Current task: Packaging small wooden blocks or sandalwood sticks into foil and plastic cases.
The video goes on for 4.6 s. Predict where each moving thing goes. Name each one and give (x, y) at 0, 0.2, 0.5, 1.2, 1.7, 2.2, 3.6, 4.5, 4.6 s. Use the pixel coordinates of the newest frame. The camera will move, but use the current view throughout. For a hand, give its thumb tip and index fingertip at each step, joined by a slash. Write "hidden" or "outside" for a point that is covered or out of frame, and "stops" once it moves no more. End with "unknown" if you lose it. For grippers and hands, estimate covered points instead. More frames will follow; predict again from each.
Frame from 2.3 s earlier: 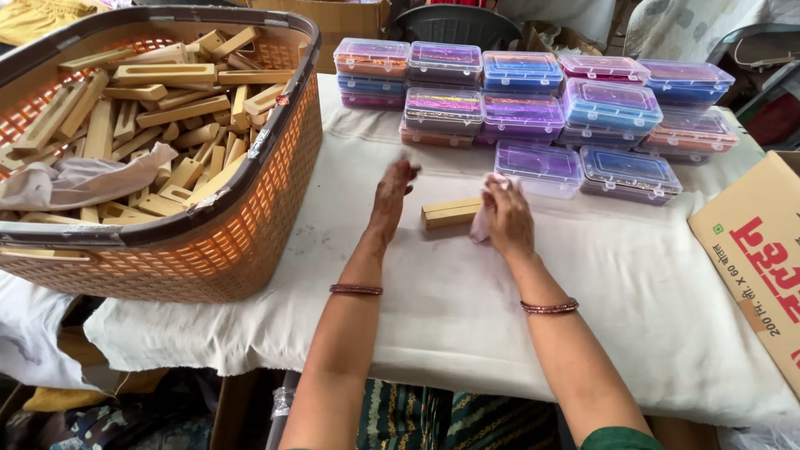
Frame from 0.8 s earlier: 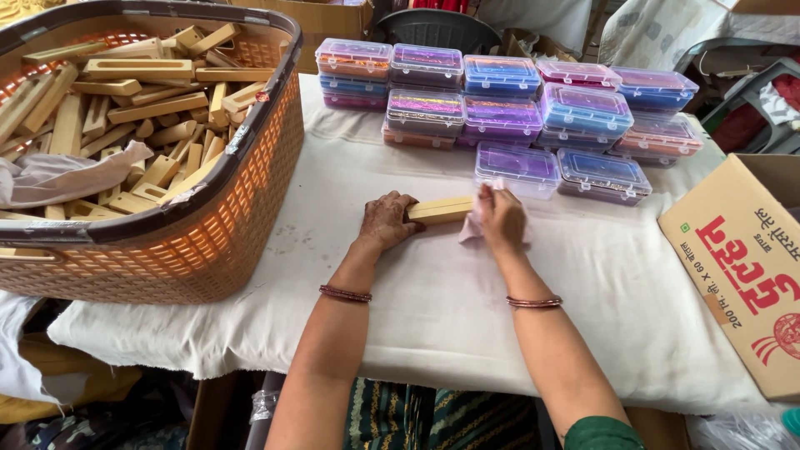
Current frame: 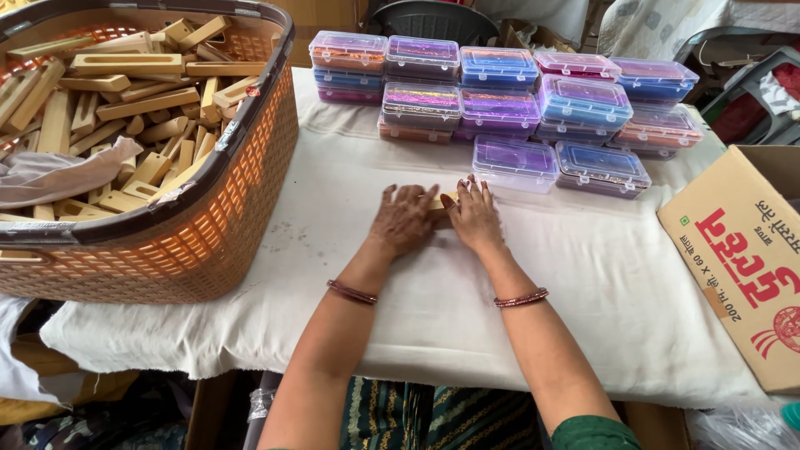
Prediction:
light wooden block pair: (440, 205) (445, 207) (428, 157) (426, 155) (454, 198) (435, 207) stops
small pale pink cloth: (478, 190) (477, 187) (433, 185) (425, 186) (500, 184) (470, 196) (484, 188) (446, 204) (470, 195)
left hand: (434, 221)/(437, 183) (430, 215)/(440, 190) (410, 175)/(425, 169) (406, 170)/(431, 173) (441, 211)/(448, 188) (421, 232)/(406, 208) (423, 234)/(408, 202) (417, 235)/(405, 187) (418, 234)/(405, 189)
right hand: (442, 199)/(461, 181) (454, 192)/(466, 182) (420, 217)/(426, 181) (400, 249)/(399, 190) (495, 185)/(502, 161) (449, 206)/(467, 182) (471, 194)/(474, 186) (435, 207)/(424, 208) (458, 198)/(454, 198)

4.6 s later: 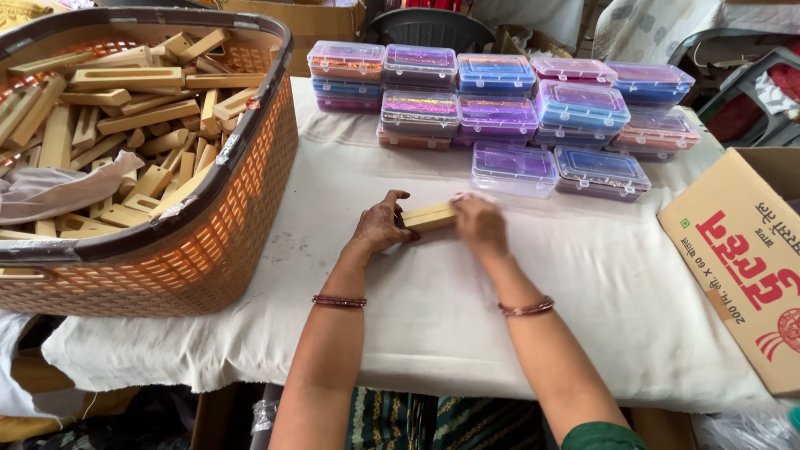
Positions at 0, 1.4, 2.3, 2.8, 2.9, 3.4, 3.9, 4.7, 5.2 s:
light wooden block pair: (439, 215) (436, 214) (430, 214) (434, 217) (446, 216) (446, 212) (447, 199) (447, 194) (421, 173)
small pale pink cloth: (469, 201) (461, 224) (433, 203) (456, 200) (446, 211) (474, 200) (454, 186) (456, 192) (421, 210)
left hand: (418, 241)/(404, 196) (420, 241)/(407, 204) (417, 238)/(393, 169) (420, 240)/(400, 170) (416, 238)/(400, 172) (439, 220)/(443, 191) (430, 191)/(445, 191) (422, 191)/(441, 190) (408, 179)/(432, 188)
right hand: (456, 204)/(453, 204) (467, 192)/(450, 214) (425, 224)/(418, 198) (438, 212)/(441, 190) (428, 221)/(416, 199) (467, 193)/(468, 188) (428, 222)/(440, 177) (418, 241)/(422, 195) (402, 271)/(393, 216)

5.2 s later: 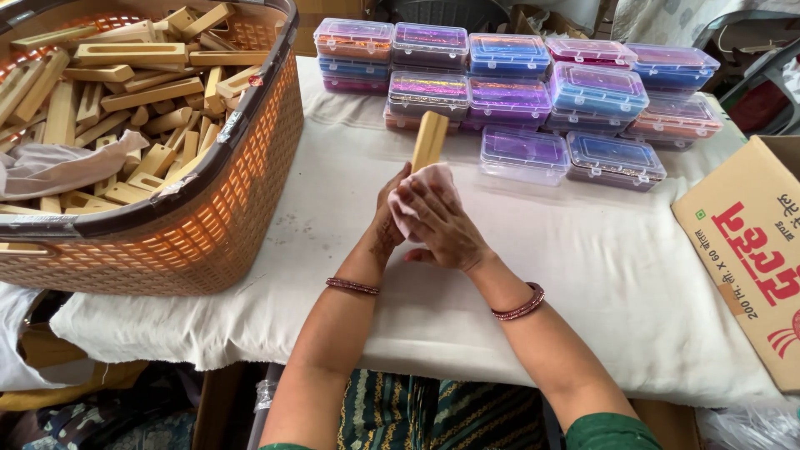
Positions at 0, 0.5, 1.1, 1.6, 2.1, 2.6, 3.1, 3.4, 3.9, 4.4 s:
light wooden block pair: (424, 157) (450, 184) (462, 198) (444, 166) (438, 169) (464, 201) (450, 195) (447, 184) (454, 201) (448, 174)
small pale pink cloth: (422, 196) (489, 171) (498, 169) (434, 191) (461, 175) (520, 164) (478, 165) (473, 175) (491, 169) (439, 192)
left hand: (411, 164)/(435, 174) (437, 179)/(452, 181) (447, 188)/(462, 188) (419, 167)/(443, 167) (423, 169)/(436, 168) (450, 193)/(461, 193) (439, 184)/(455, 182) (437, 180)/(450, 180) (446, 190)/(456, 191) (423, 174)/(444, 173)
right hand: (401, 258)/(393, 202) (453, 195)/(478, 151) (485, 181)/(518, 137) (413, 226)/(419, 177) (462, 184)/(452, 183) (508, 169)/(517, 143) (450, 195)/(460, 158) (461, 198)/(471, 155) (470, 191)/(478, 147) (406, 236)/(410, 184)

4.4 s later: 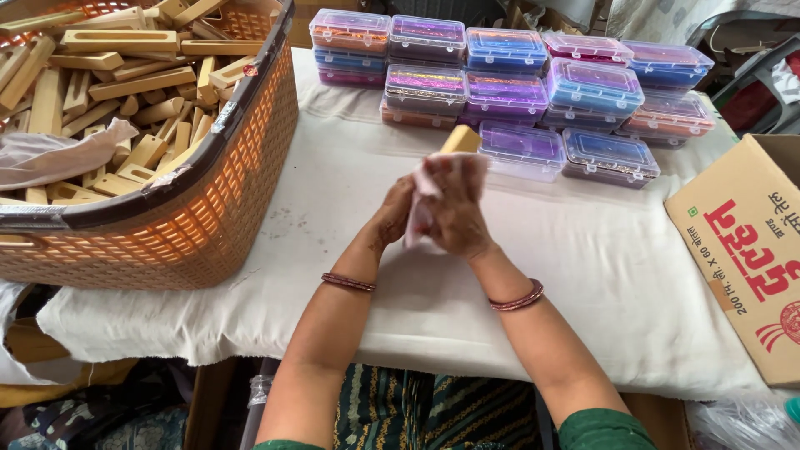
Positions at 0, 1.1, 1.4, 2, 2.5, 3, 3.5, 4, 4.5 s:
light wooden block pair: (446, 169) (450, 192) (427, 154) (440, 156) (466, 193) (451, 206) (449, 204) (471, 202) (459, 207)
small pale pink cloth: (438, 188) (490, 160) (426, 191) (435, 187) (518, 153) (499, 180) (478, 211) (469, 200) (488, 199)
left hand: (421, 169)/(443, 168) (445, 178)/(460, 179) (408, 165)/(435, 171) (435, 171)/(454, 172) (458, 200)/(459, 184) (429, 229)/(421, 198) (432, 224)/(420, 203) (440, 228)/(430, 208) (439, 229)/(425, 205)
right hand: (404, 232)/(408, 179) (452, 183)/(473, 141) (395, 246)/(395, 183) (404, 226)/(413, 174) (501, 162)/(510, 133) (464, 191)/(485, 169) (466, 183)/(458, 200) (426, 207)/(426, 186) (439, 196)/(447, 182)

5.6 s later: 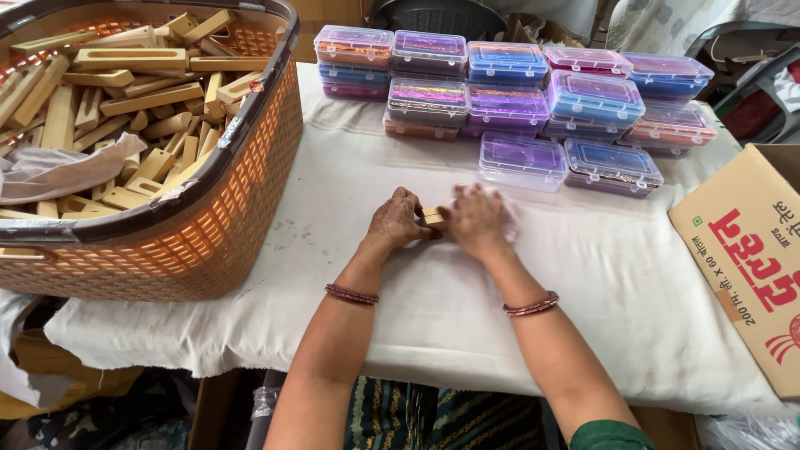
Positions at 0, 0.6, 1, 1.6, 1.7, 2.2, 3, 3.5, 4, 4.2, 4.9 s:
light wooden block pair: (450, 214) (456, 213) (467, 210) (467, 209) (463, 212) (468, 208) (455, 210) (446, 212) (458, 205) (449, 209) (449, 208)
small pale pink cloth: (494, 212) (507, 206) (466, 208) (464, 204) (477, 208) (467, 207) (504, 207) (471, 207) (455, 203) (495, 194) (495, 192)
right hand: (439, 205)/(458, 184) (460, 198)/(481, 186) (422, 217)/(426, 202) (431, 203)/(435, 201) (423, 211)/(428, 187) (421, 217)/(434, 190) (451, 199)/(463, 185) (430, 208)/(428, 189) (433, 217)/(420, 187) (450, 203)/(463, 191) (453, 201)/(481, 176)

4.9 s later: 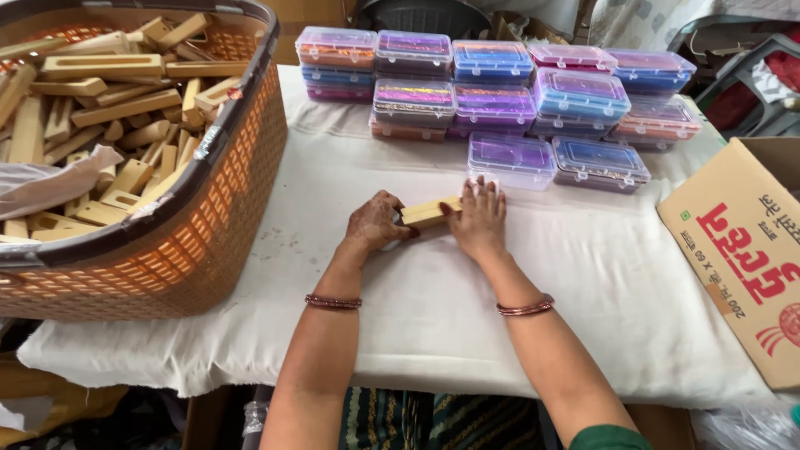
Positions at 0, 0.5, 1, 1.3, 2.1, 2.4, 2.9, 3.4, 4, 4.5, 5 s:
light wooden block pair: (438, 211) (437, 211) (436, 212) (437, 210) (446, 207) (439, 208) (441, 205) (432, 192) (449, 199) (446, 208) (432, 187)
small pale pink cloth: (484, 194) (466, 209) (461, 204) (477, 179) (439, 197) (484, 185) (469, 186) (473, 166) (505, 155) (485, 155) (438, 175)
left hand: (417, 236)/(402, 211) (418, 238)/(404, 212) (417, 238)/(402, 208) (421, 237)/(404, 211) (420, 232)/(404, 210) (421, 233)/(405, 209) (437, 237)/(442, 174) (426, 205)/(427, 173) (437, 194)/(450, 188) (436, 193)/(450, 193) (421, 180)/(439, 179)
right hand: (442, 204)/(470, 178) (461, 184)/(451, 212) (416, 219)/(425, 187) (444, 197)/(466, 161) (425, 212)/(421, 190) (454, 195)/(467, 178) (435, 215)/(451, 180) (454, 181)/(469, 156) (466, 185)/(496, 142) (471, 191)/(476, 148) (417, 223)/(418, 174)

